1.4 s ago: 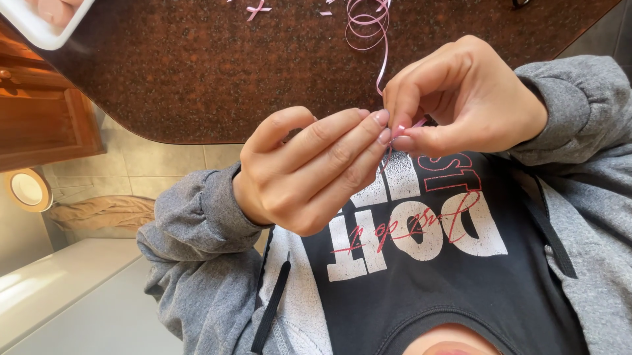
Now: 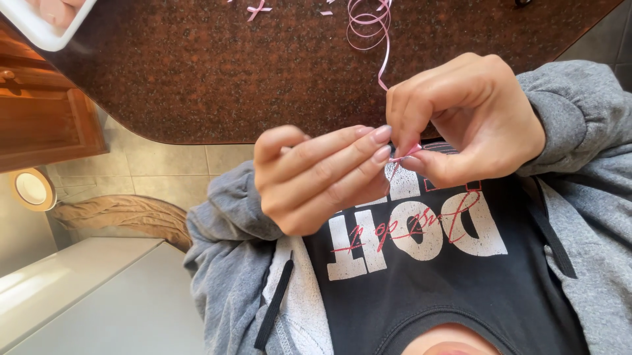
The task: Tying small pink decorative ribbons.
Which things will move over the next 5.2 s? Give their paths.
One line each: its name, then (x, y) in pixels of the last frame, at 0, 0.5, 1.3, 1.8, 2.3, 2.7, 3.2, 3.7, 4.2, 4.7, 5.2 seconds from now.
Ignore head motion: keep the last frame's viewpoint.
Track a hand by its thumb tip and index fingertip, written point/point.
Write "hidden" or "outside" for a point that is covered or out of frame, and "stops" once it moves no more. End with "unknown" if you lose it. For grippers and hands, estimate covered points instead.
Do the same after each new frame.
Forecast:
long curled pink ribbon: (399, 156) (388, 126) (378, 113) (362, 95) (373, 94) (377, 92) (379, 97) (366, 94) (369, 90) (370, 86) (375, 86)
left hand: (383, 174)/(388, 149) (379, 132)/(378, 127) (366, 118)/(366, 120) (350, 97)/(352, 107) (371, 107)/(369, 104) (371, 102)/(370, 102) (374, 110)/(371, 93) (366, 103)/(368, 90) (361, 96)/(365, 91) (359, 94)/(365, 87) (369, 99)/(370, 94)
right hand: (391, 160)/(405, 157) (377, 126)/(392, 129) (387, 104)/(399, 113) (365, 105)/(370, 94) (378, 93)/(375, 91) (383, 85)/(378, 90) (387, 88)/(381, 93) (375, 94)/(377, 96) (369, 88)/(377, 92) (377, 91)/(381, 81) (382, 76)/(389, 84)

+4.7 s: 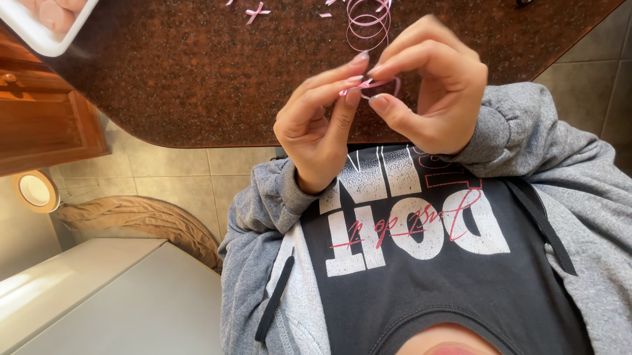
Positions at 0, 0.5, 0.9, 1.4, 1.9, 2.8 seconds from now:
long curled pink ribbon: (366, 85) (371, 85) (370, 83) (364, 87) (364, 83) (370, 98)
left hand: (356, 93)/(361, 86) (365, 98)/(366, 93) (364, 94)/(364, 97) (350, 95)/(353, 103) (359, 89)/(350, 71) (361, 102)/(364, 86)
right hand: (373, 89)/(377, 80) (378, 75)/(385, 83) (375, 78)/(384, 83) (370, 89)/(368, 83) (367, 85)/(370, 90) (366, 113)/(374, 113)

